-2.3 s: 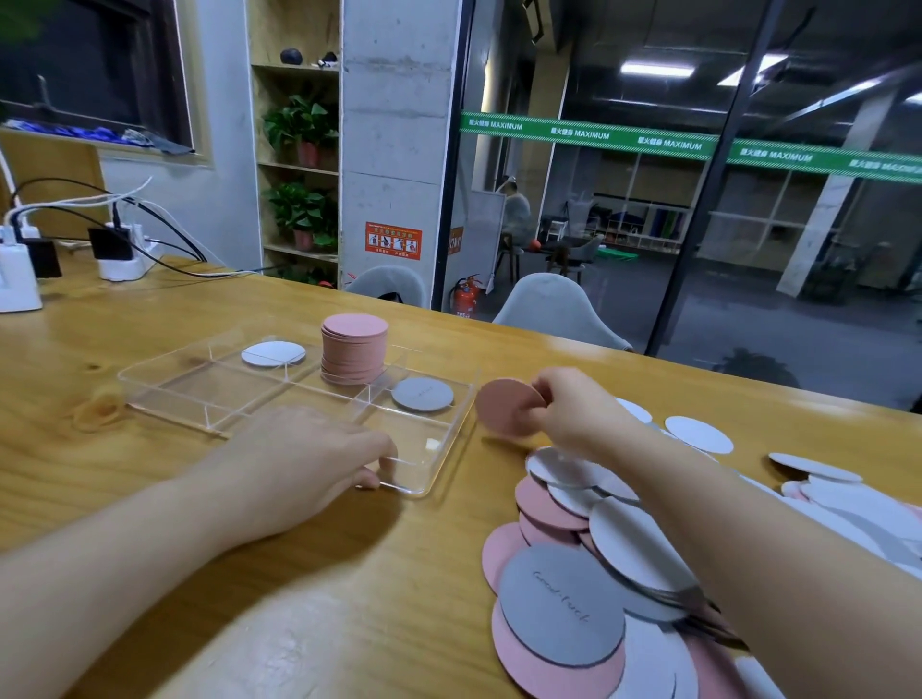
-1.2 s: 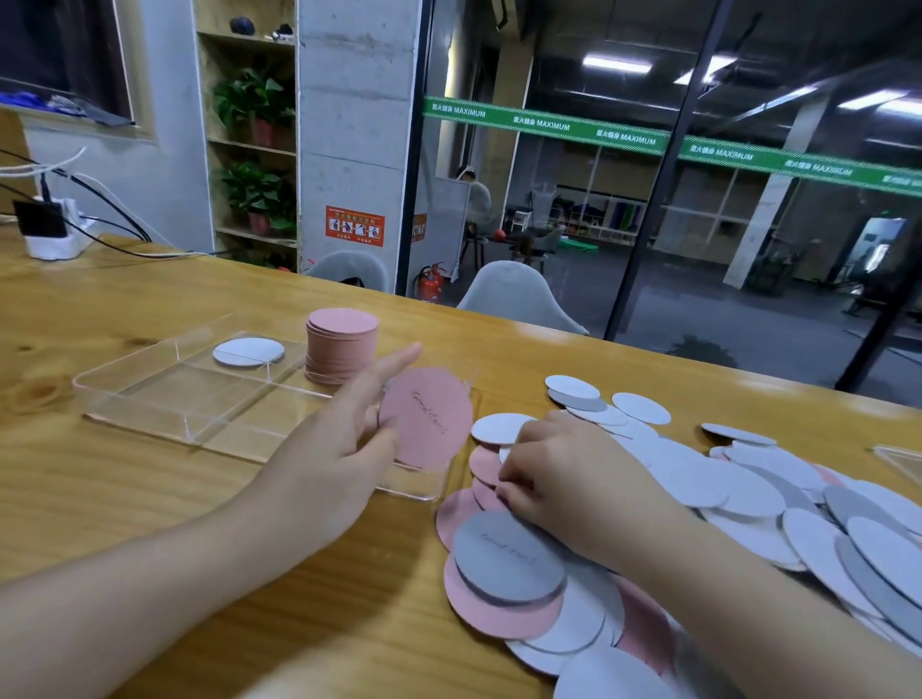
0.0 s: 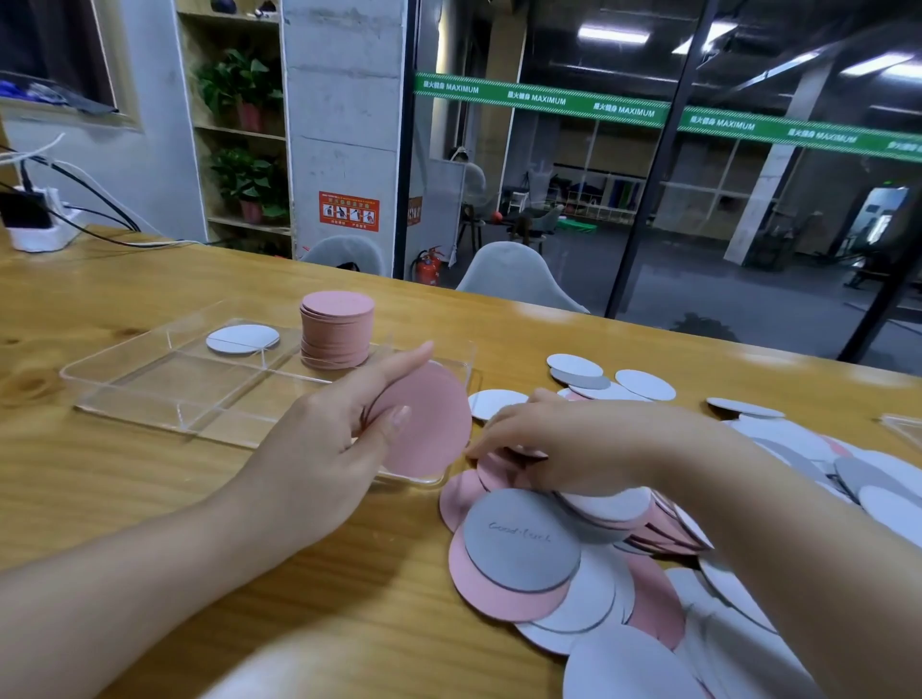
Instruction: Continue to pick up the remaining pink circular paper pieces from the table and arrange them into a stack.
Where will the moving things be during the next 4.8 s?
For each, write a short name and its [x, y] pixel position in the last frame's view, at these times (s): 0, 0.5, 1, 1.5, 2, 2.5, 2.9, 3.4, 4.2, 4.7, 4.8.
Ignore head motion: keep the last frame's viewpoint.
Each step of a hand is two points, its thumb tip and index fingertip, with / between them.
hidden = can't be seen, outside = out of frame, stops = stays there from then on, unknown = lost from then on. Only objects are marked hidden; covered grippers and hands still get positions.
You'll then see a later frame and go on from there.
stack of pink paper circles: [421, 418] [401, 405] [424, 423] [427, 428] [426, 426] [408, 406] [440, 428] [448, 454] [479, 475] [560, 467] [592, 473]
pink paper circle: [501, 470] [450, 422] hidden hidden hidden hidden hidden hidden hidden hidden hidden
pair of pink paper circles: [464, 499] [464, 499] [464, 499] [477, 493] [485, 489] [485, 447] hidden hidden hidden hidden hidden
left hand: [406, 407]/[441, 341] [404, 404]/[433, 337] [413, 408]/[443, 340] [409, 417]/[434, 341] [408, 418]/[443, 348] [404, 394]/[427, 332] [421, 406]/[458, 337] [433, 450]/[491, 393] [460, 460]/[524, 432] [518, 415]/[591, 376] [563, 425]/[643, 382]
right hand: [521, 471]/[476, 465] [472, 407]/[484, 400] [451, 413]/[474, 418] [499, 502]/[470, 464] [497, 509]/[500, 462] [488, 428]/[494, 416] [448, 413]/[481, 406] [499, 473]/[519, 449] [506, 592]/[526, 574] [606, 458]/[625, 476] [631, 464]/[652, 480]

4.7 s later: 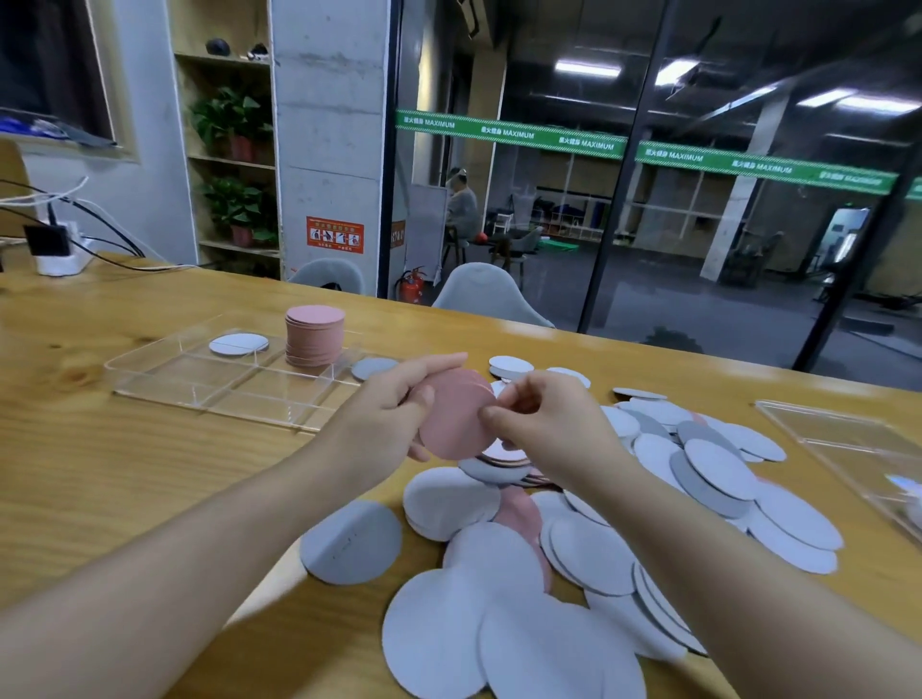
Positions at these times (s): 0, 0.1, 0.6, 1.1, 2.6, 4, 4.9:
stack of pink paper circles: [454, 414] [473, 416] [461, 441] [462, 441] [478, 453] [470, 456] [465, 449]
left hand: [429, 382]/[468, 353] [458, 388]/[497, 355] [444, 420]/[483, 385] [448, 421]/[485, 383] [475, 437]/[512, 401] [467, 437]/[503, 402] [460, 426]/[498, 396]
right hand: [487, 410]/[495, 418] [502, 413]/[510, 420] [501, 502]/[555, 512] [476, 509]/[516, 499] [520, 479]/[523, 473] [509, 549]/[507, 524] [495, 543]/[511, 506]

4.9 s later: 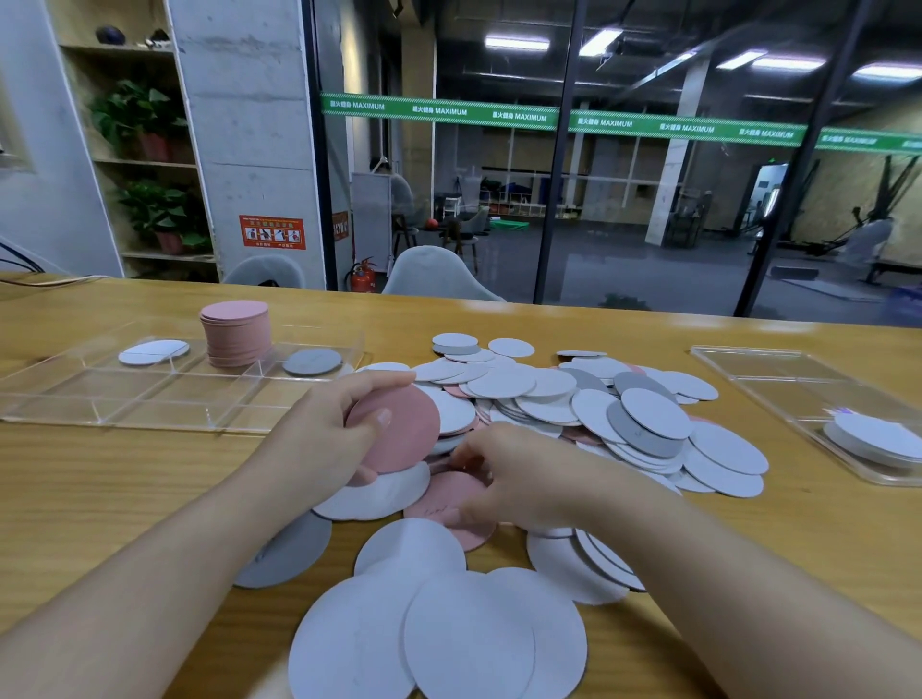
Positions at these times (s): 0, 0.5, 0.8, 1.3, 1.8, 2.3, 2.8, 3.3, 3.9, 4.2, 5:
stack of pink paper circles: [393, 427] [387, 424] [401, 432] [376, 415] [367, 411] [403, 428] [395, 424] [397, 425] [383, 411] [373, 393] [405, 420]
pink paper circle: [449, 509] [465, 432] hidden hidden hidden hidden hidden hidden hidden hidden hidden
pink paper circle: hidden [440, 477] [440, 477] [427, 479] [443, 451] hidden hidden hidden hidden hidden hidden
small bunch of pink paper circles: hidden hidden hidden hidden hidden hidden [478, 438] [476, 442] [472, 437] [468, 416] [452, 440]
left hand: [388, 404]/[421, 367] [378, 396]/[412, 363] [414, 412]/[436, 378] [383, 394]/[402, 357] [357, 388]/[378, 345] [408, 401]/[428, 370] [398, 407]/[418, 367] [399, 408]/[423, 367] [385, 393]/[403, 353] [370, 375]/[385, 332] [434, 438]/[431, 378]
right hand: [433, 516]/[451, 478] [477, 408]/[478, 413] [450, 415]/[445, 415] [432, 459]/[429, 462] [467, 427]/[464, 434] [449, 404]/[436, 419] [469, 439]/[473, 420] [467, 426]/[477, 429] [503, 442]/[507, 445] [502, 400]/[506, 406] [460, 396]/[458, 388]

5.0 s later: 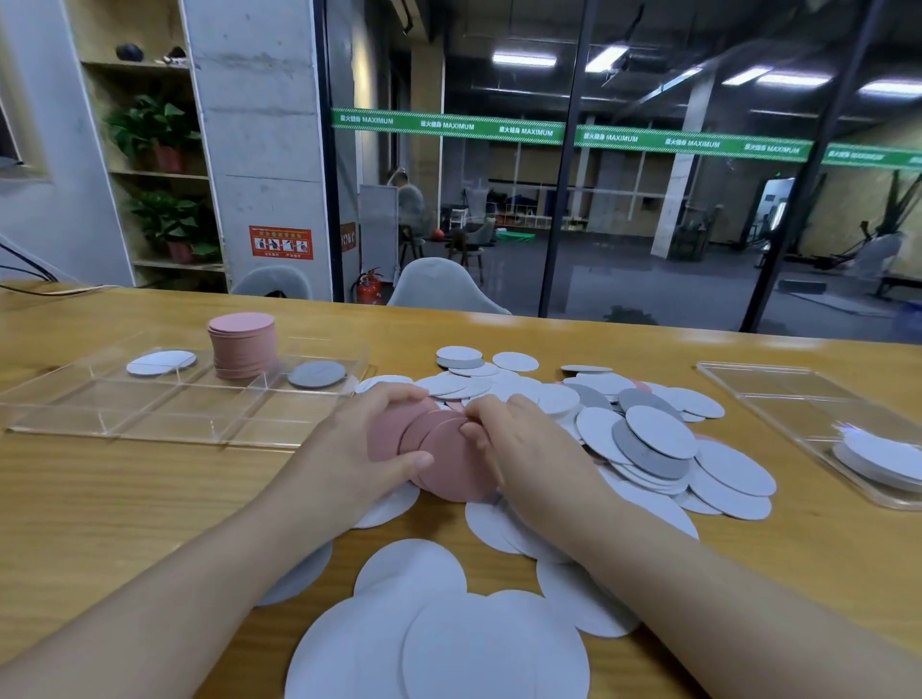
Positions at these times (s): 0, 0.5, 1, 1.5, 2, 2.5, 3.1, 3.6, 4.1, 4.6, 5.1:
stack of pink paper circles: [408, 437] [411, 438] [409, 437] [416, 435] [394, 439] [387, 441] [404, 449] [405, 451] [395, 444] [413, 451] [405, 444]
small bunch of pink paper circles: [455, 457] [439, 443] hidden hidden hidden hidden hidden hidden hidden hidden hidden
pink paper circle: hidden hidden [481, 454] [481, 454] [473, 443] [472, 413] hidden hidden hidden hidden hidden
pink paper circle: hidden hidden hidden hidden hidden [473, 452] [473, 452] [466, 452] [486, 408] hidden hidden
left hand: [437, 455]/[435, 394] [415, 440]/[426, 407] [403, 437]/[421, 392] [403, 437]/[424, 386] [375, 439]/[405, 394] [366, 425]/[408, 393] [403, 441]/[426, 399] [403, 444]/[424, 399] [383, 432]/[418, 388] [412, 438]/[445, 398] [390, 438]/[436, 394]
right hand: [463, 412]/[461, 404] [478, 440]/[478, 431] [500, 396]/[479, 411] [495, 411]/[470, 404] [492, 435]/[491, 448] [507, 392]/[497, 403] [469, 447]/[468, 435] [462, 450]/[471, 448] [519, 383]/[509, 397] [452, 444]/[455, 435] [465, 419]/[458, 410]

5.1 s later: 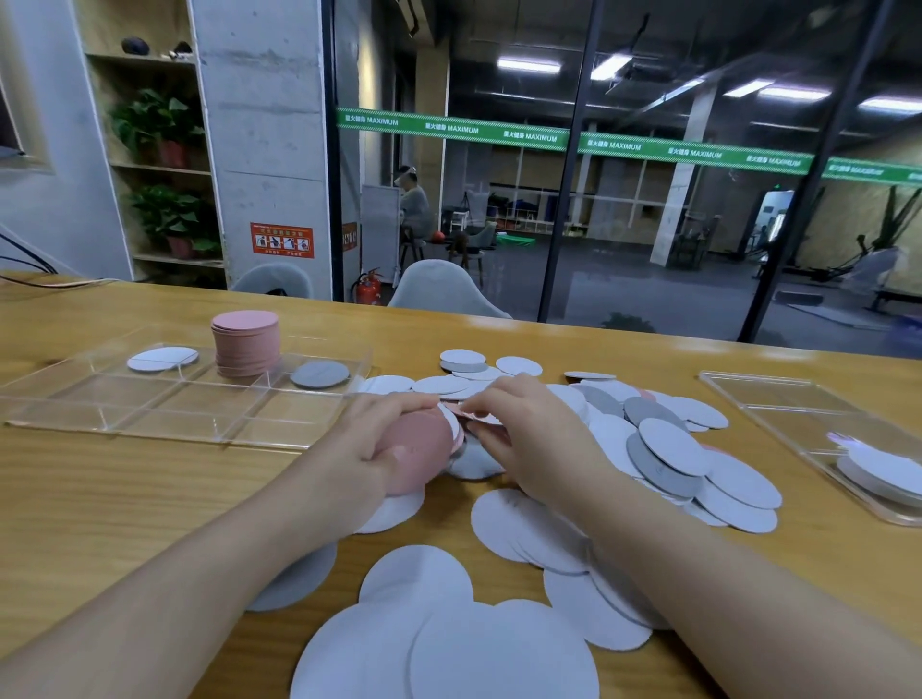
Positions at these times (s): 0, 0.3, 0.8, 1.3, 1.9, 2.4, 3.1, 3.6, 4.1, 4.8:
stack of pink paper circles: [412, 448] [393, 434] [395, 435] [387, 440] [383, 430] [378, 428] [367, 425] [357, 415] [368, 424] [413, 446]
pink paper circle: hidden hidden [461, 395] [451, 425] hidden hidden hidden hidden hidden hidden
small bunch of pink paper circles: hidden [442, 448] [442, 448] [442, 448] [442, 448] [442, 448] [422, 446] [415, 424] [414, 425] hidden
left hand: [396, 441]/[444, 398] [386, 427]/[424, 386] [386, 428]/[422, 387] [383, 427]/[426, 385] [382, 414]/[411, 377] [371, 410]/[400, 371] [358, 412]/[390, 369] [350, 399]/[378, 357] [366, 395]/[399, 370] [408, 433]/[436, 388]
right hand: [471, 423]/[464, 414] [458, 398]/[451, 401] [516, 432]/[506, 412] [478, 389]/[471, 401] [485, 447]/[479, 444] [473, 447]/[472, 446] [428, 447]/[430, 431] [431, 422]/[436, 420] [447, 406]/[426, 392] [503, 390]/[509, 388]

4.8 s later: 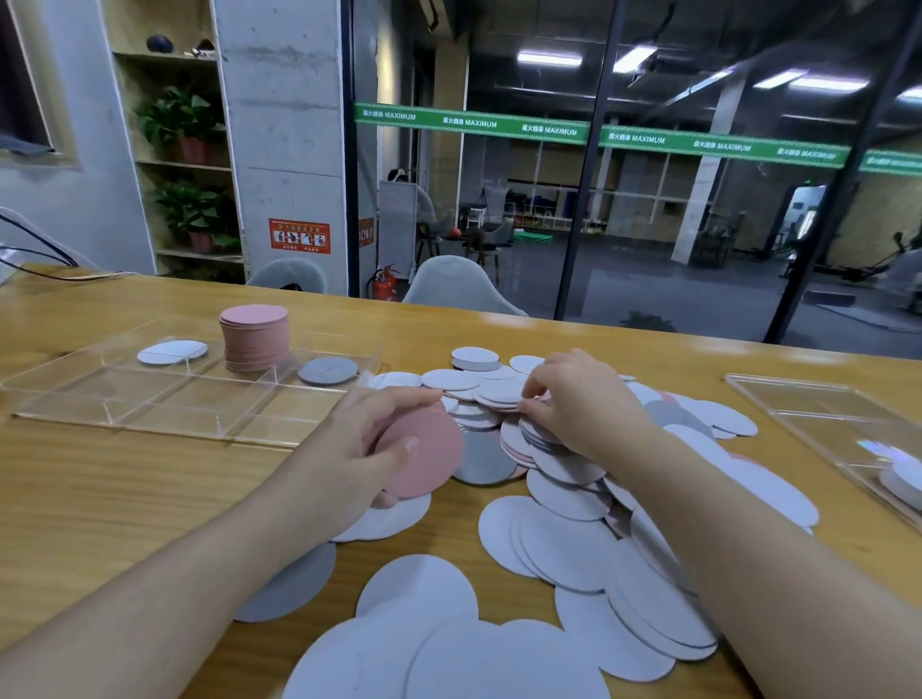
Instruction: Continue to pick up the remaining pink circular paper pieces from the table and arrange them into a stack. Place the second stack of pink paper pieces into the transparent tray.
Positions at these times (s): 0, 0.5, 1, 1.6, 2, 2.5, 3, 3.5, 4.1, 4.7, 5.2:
stack of pink paper circles: [419, 450] [418, 451] [415, 450] [435, 453] [461, 455] [461, 461] [457, 468] [433, 410] [271, 333] [254, 288] [255, 304]
pink paper circle: hidden hidden [489, 389] [450, 458] hidden hidden hidden hidden hidden hidden hidden
left hand: [414, 436]/[444, 389] [415, 436]/[443, 390] [411, 435]/[440, 387] [437, 436]/[457, 397] [460, 456]/[467, 379] unknown
right hand: [516, 391]/[523, 389] [501, 400]/[526, 404] [517, 357]/[512, 365] [480, 424]/[481, 434] [460, 446]/[448, 401] [474, 471]/[436, 414] [476, 468]/[451, 401] [442, 410]/[428, 385] [280, 333]/[287, 313] [391, 382]/[402, 400] [389, 378]/[391, 379]

